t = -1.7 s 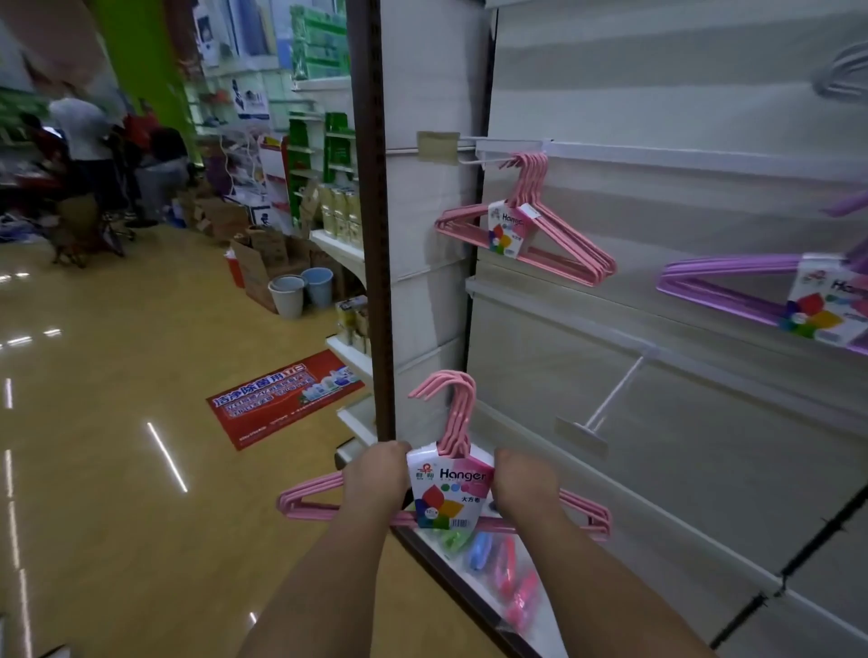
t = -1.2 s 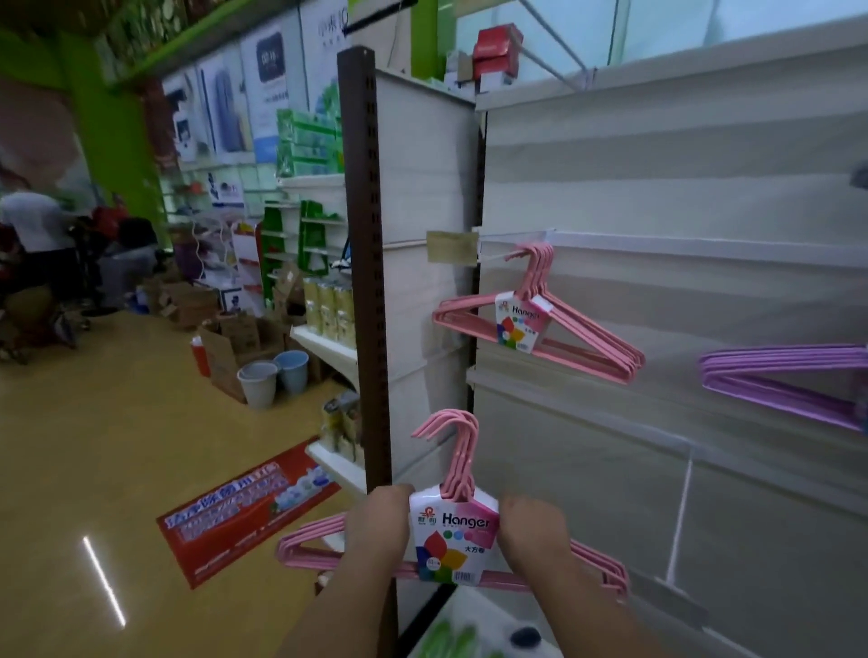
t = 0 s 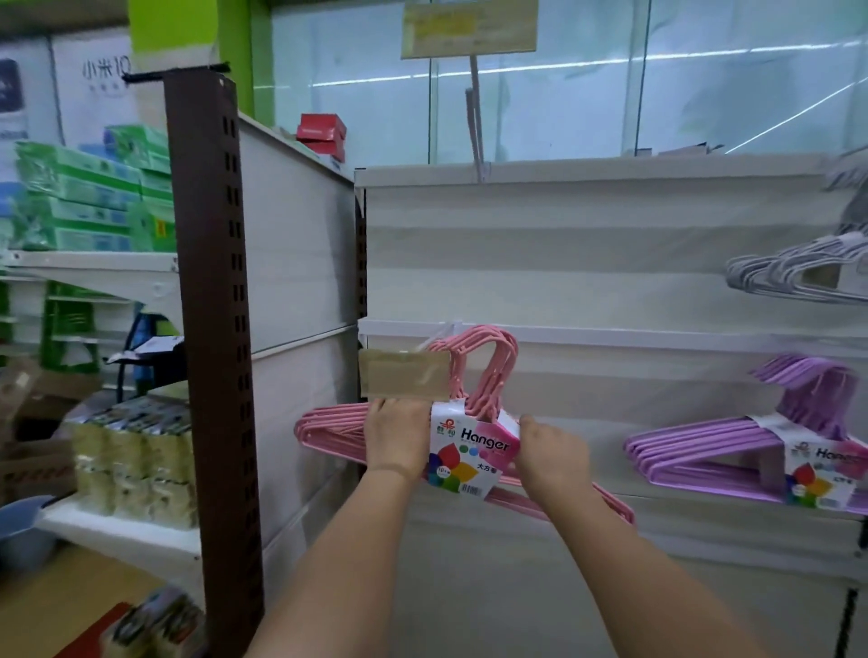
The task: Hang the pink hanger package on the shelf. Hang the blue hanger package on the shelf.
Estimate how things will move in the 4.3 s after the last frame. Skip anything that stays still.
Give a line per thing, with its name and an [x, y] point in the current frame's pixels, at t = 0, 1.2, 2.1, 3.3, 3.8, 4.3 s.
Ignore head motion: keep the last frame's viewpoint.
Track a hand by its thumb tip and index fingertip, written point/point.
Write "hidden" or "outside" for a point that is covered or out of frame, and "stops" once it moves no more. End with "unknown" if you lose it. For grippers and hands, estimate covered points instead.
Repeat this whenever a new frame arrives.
pink hanger package: [469, 452] [434, 454] [428, 453] hidden hidden hidden
left hand: [427, 413]/[427, 405] [412, 438]/[409, 409] [462, 504]/[451, 453] unknown
right hand: [526, 437]/[524, 424] [444, 445]/[470, 417] [545, 539]/[566, 509] unknown

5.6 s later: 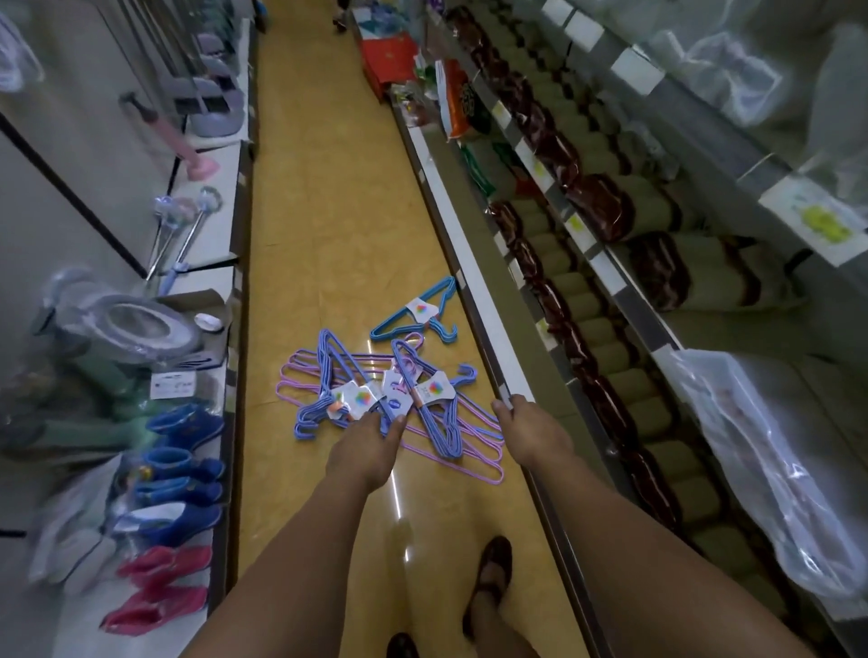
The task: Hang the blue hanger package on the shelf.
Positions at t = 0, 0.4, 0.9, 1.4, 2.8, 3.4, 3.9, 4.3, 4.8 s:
blue hanger package: [434, 389] [434, 389] [434, 389] [433, 390] [419, 363] [379, 336] [305, 320] [236, 390] outside
left hand: [400, 414]/[385, 420] [423, 352]/[403, 358] [423, 376]/[411, 382] [426, 403]/[418, 403] [406, 369]/[388, 367] [332, 328]/[330, 319] [230, 317]/[238, 310] [152, 423]/[149, 414] outside
right hand: [496, 396]/[508, 401] [493, 334]/[501, 343] [467, 361]/[474, 367] [450, 400]/[457, 401] [441, 360]/[448, 364] [406, 287]/[403, 291] [327, 265]/[326, 264] [239, 312]/[236, 315] [77, 623]/[56, 625]

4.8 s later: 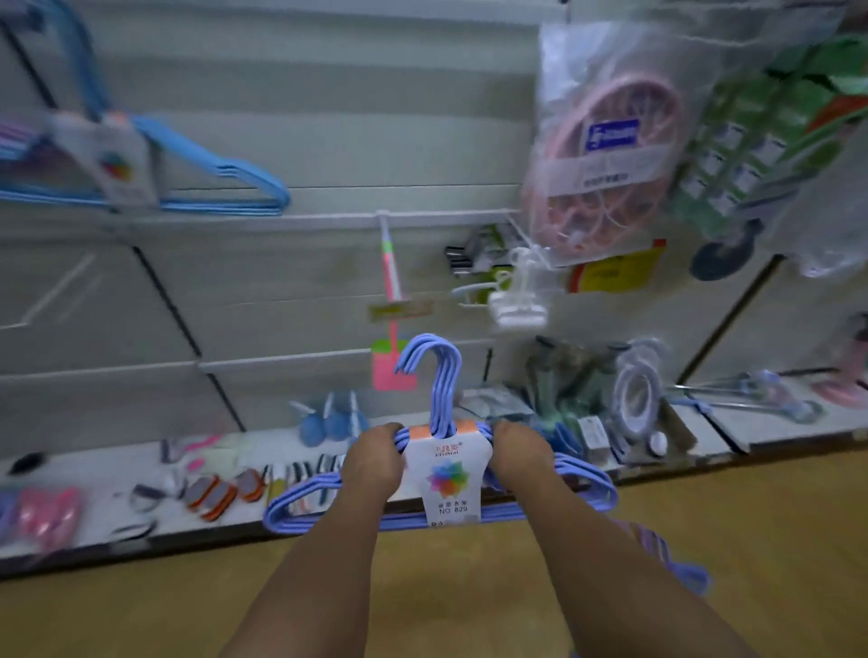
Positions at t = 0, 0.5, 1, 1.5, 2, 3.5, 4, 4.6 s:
blue hanger package: [449, 478] [206, 471] [122, 409] outside outside outside outside outside
left hand: [388, 449]/[403, 443] [124, 458]/[155, 438] [21, 395]/[51, 371] outside outside outside unknown
right hand: [501, 448]/[497, 437] [257, 423]/[259, 415] [164, 354]/[169, 350] [31, 331]/[43, 334] outside outside outside outside

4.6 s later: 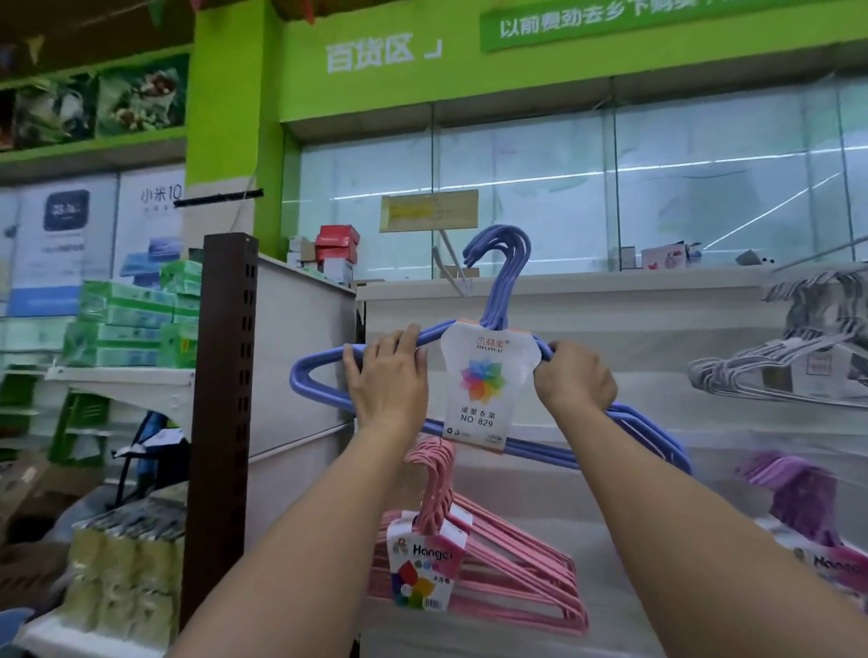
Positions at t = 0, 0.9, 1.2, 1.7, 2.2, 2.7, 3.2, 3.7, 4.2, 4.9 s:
blue hanger package: [483, 381] [454, 382] [452, 388] [459, 394] [460, 388] [458, 381] [449, 400] [559, 464] outside outside
left hand: [417, 344]/[411, 319] [395, 340]/[392, 346] [395, 357]/[391, 361] [399, 360]/[396, 367] [398, 349]/[399, 347] [378, 330]/[372, 341] [364, 344]/[351, 361] [476, 407]/[443, 392] [643, 628]/[638, 573] outside
right hand: [554, 359]/[544, 364] [517, 359]/[505, 359] [508, 354]/[502, 359] [509, 370]/[512, 380] [525, 366]/[518, 374] [534, 354]/[526, 365] [530, 365]/[521, 377] [660, 427]/[649, 424] outside outside

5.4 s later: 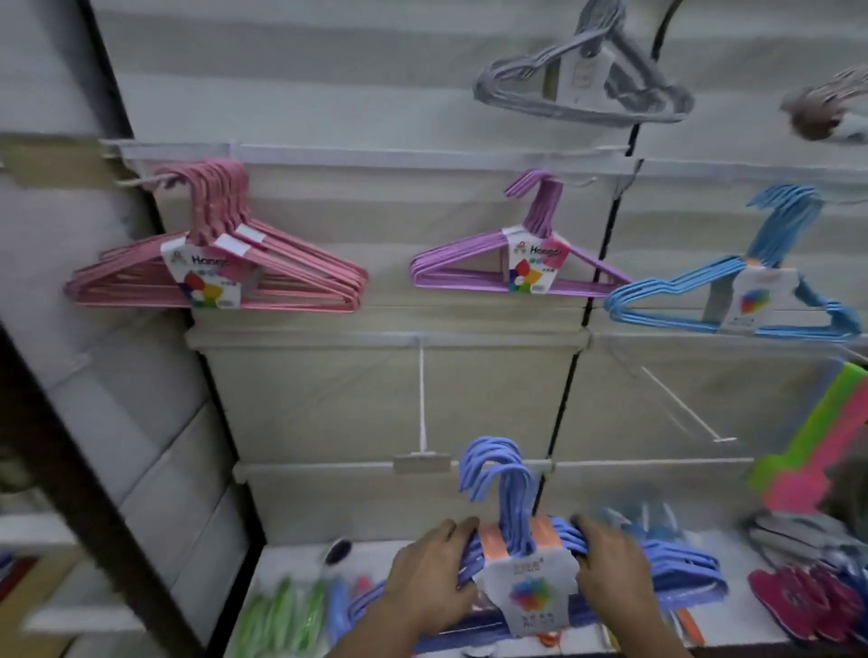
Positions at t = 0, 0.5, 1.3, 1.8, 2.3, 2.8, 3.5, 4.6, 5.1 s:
blue hanger package: [529, 592] [495, 553] [435, 482] [421, 488] [422, 476] [420, 451] [423, 435] [507, 471] hidden
left hand: [474, 575]/[478, 513] [452, 534]/[452, 497] [397, 474]/[405, 442] [370, 527]/[385, 464] [388, 489]/[404, 453] [389, 460]/[403, 428] [391, 452]/[400, 418] [824, 641]/[802, 587] outside
right hand: [571, 543]/[568, 532] [551, 558]/[547, 551] [488, 495]/[482, 481] [457, 492]/[457, 481] [435, 494]/[453, 461] [442, 447]/[449, 427] [442, 438]/[455, 418] outside outside

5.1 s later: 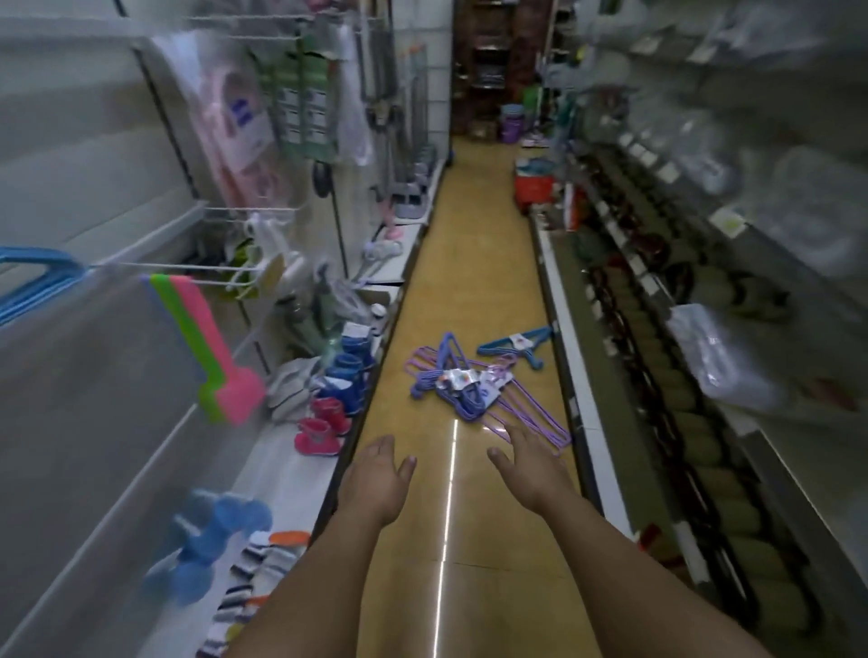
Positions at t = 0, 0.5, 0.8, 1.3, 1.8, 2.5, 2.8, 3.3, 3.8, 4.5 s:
left hand: [412, 451]/[389, 430] [447, 365]/[433, 352] [469, 311]/[459, 310] [483, 290]/[469, 289] [463, 280]/[454, 282] [451, 337]/[444, 340] [450, 367]/[447, 372] [449, 379]/[444, 386] [453, 375]/[452, 381] [454, 355]/[448, 355]
right hand: [490, 445]/[505, 421] [505, 374]/[520, 359] [522, 313]/[534, 303] [531, 284]/[540, 278] [503, 268]/[510, 265] [473, 322]/[477, 318] [468, 356]/[471, 353] [467, 372]/[472, 372] [466, 377]/[471, 377] [471, 364]/[477, 358]

